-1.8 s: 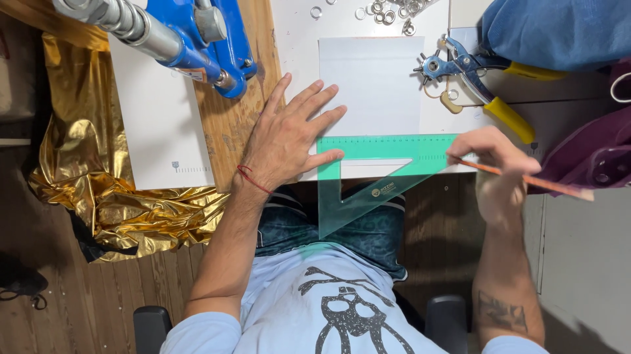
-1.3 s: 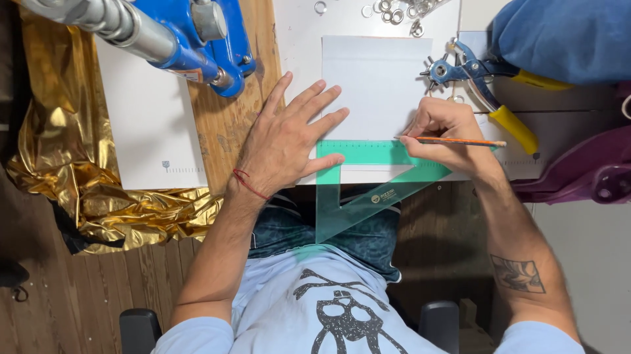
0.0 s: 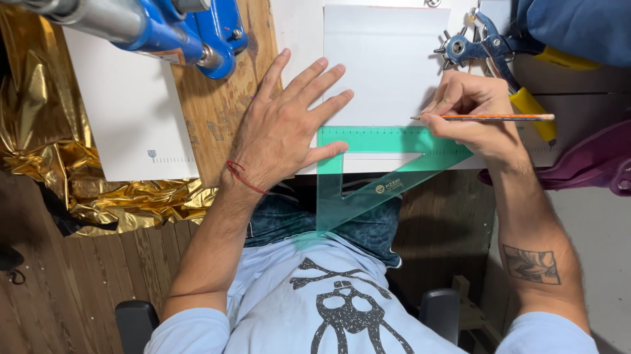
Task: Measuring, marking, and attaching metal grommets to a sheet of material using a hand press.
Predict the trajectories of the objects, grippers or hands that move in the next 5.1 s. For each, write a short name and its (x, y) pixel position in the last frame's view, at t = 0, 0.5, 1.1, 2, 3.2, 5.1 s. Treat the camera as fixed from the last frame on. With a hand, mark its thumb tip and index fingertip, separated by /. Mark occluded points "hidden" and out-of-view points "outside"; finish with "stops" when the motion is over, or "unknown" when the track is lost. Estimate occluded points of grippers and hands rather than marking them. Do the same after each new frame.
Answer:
white sheet of material: (385, 84) (385, 84) (385, 84) (385, 84) (385, 84) (253, 157)
green transparent set square: (379, 162) (379, 162) (379, 162) (379, 162) (476, 93) hidden
orange pencil: (483, 117) (415, 125) (410, 125) (447, 114) (528, 135) hidden
left hand: (347, 146)/(350, 92) (346, 146)/(349, 93) (346, 146)/(349, 93) (347, 146)/(349, 93) (330, 190)/(350, 155) (298, 262)/(279, 233)
right hand: (422, 115)/(443, 121) (362, 129)/(384, 130) (360, 130)/(379, 128) (382, 118)/(395, 116) (563, 92)/(555, 69) (368, 102)/(357, 112)

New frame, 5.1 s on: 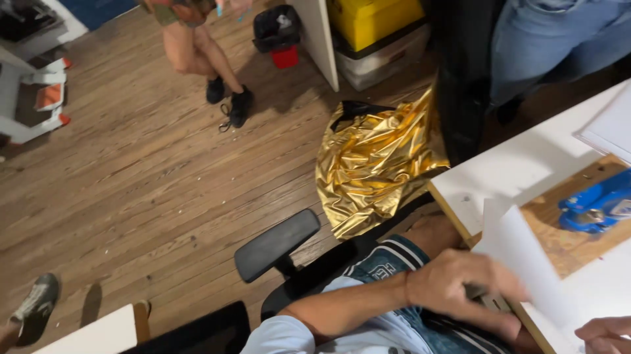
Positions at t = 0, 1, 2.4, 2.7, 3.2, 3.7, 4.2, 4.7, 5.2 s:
white sheet of material: (527, 261) (511, 236) (519, 259) (512, 266) (572, 273) (549, 304) (566, 316) (531, 275) (543, 257)
left hand: (509, 326)/(527, 300) (497, 276)/(505, 253) (553, 227)/(535, 230) (534, 237)/(525, 234) (573, 336)/(580, 301) (536, 260)/(539, 240) (568, 338)/(571, 334) (570, 248)/(544, 246) (578, 208)/(569, 206)
right hand: (593, 337)/(572, 331) outside (571, 261)/(578, 260) (574, 258)/(569, 272) (565, 296)/(591, 276) (608, 303)/(628, 296) outside/(596, 309) (555, 275)/(565, 268) (622, 243)/outside

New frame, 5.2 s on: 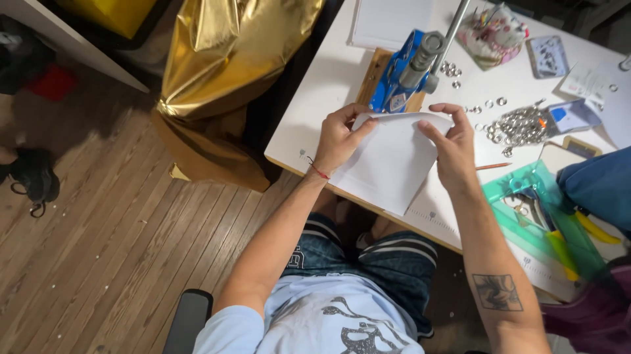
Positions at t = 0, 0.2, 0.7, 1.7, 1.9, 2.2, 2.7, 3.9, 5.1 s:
white sheet of material: (385, 162) (385, 167) (380, 161) (388, 145) (388, 146) (388, 147) (390, 147) (389, 149) (398, 145)
left hand: (377, 119)/(371, 120) (379, 118)/(376, 110) (370, 112)/(368, 120) (385, 111)/(385, 103) (383, 110)/(383, 102) (383, 111)/(383, 103) (384, 107)/(390, 108) (384, 121)/(384, 109) (387, 124)/(388, 109)
right hand: (417, 126)/(432, 109) (411, 131)/(422, 113) (401, 128)/(412, 116) (412, 110)/(427, 100) (411, 110)/(426, 100) (411, 109)/(426, 101) (407, 107)/(426, 101) (409, 109)/(425, 100) (469, 44)/(469, 30)

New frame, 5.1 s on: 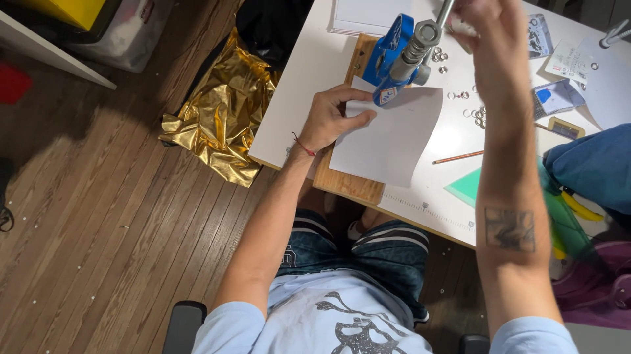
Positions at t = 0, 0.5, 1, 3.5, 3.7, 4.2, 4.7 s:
white sheet of material: (386, 136) (385, 133) (379, 135) (373, 126) (365, 146) (369, 197) (411, 205)
left hand: (374, 115)/(374, 99) (374, 113)/(376, 96) (373, 115)/(374, 99) (370, 109)/(368, 84) (358, 130)/(354, 106) (370, 175)/(348, 124) (410, 181)/(398, 148)

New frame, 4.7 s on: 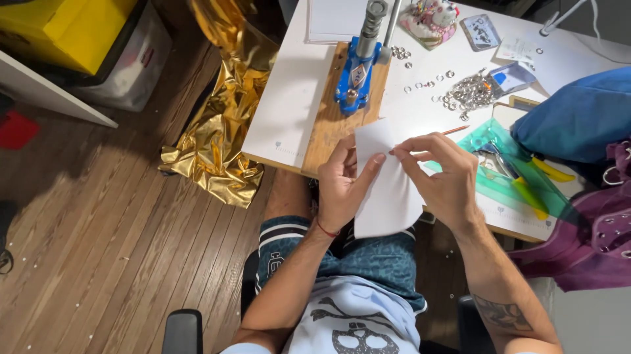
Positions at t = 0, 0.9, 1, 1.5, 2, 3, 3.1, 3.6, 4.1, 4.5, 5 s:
white sheet of material: (386, 182) (373, 171) (369, 172) (354, 169) (367, 170) (349, 169) (345, 162) (341, 161) (341, 137) (344, 129) (342, 127)
left hand: (383, 161)/(369, 134) (356, 161)/(349, 137) (354, 157)/(343, 134) (336, 164)/(324, 146) (351, 175)/(338, 158) (320, 141)/(320, 139) (314, 136)/(316, 133) (334, 128)/(331, 130) (346, 88)/(338, 92) (352, 91)/(346, 90) (348, 87)/(349, 88)
right hand: (396, 151)/(399, 152) (435, 126)/(444, 119) (422, 135)/(419, 110) (377, 163)/(379, 146) (390, 162)/(393, 145) (431, 89)/(432, 82) (430, 91)/(430, 86) (392, 98)/(389, 91) (365, 86)/(364, 101) (366, 83)/(366, 95) (366, 87)/(367, 96)

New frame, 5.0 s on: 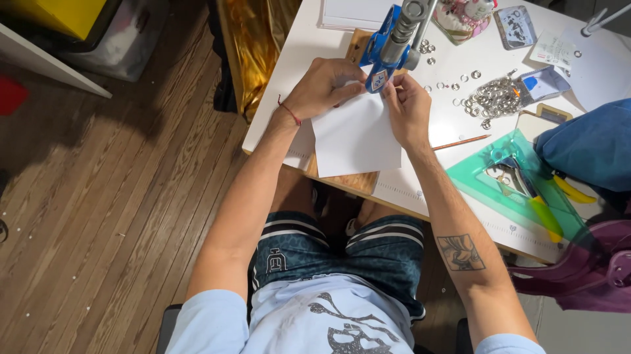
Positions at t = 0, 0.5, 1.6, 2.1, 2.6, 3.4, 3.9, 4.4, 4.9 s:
blue hand press with lever: (390, 47) (390, 47) (390, 47) (380, 51) (342, 63) (356, 65) (380, 57) (394, 52) (372, 59)
left hand: (368, 87)/(368, 86) (365, 103)/(366, 97) (368, 103)/(366, 98) (371, 103)/(366, 96) (370, 101)/(367, 93) (370, 103)/(368, 91) (372, 95)/(367, 89) (372, 94)/(364, 87) (368, 102)/(365, 90)
right hand: (386, 83)/(386, 93) (389, 85)/(383, 89) (391, 74)/(389, 74) unknown

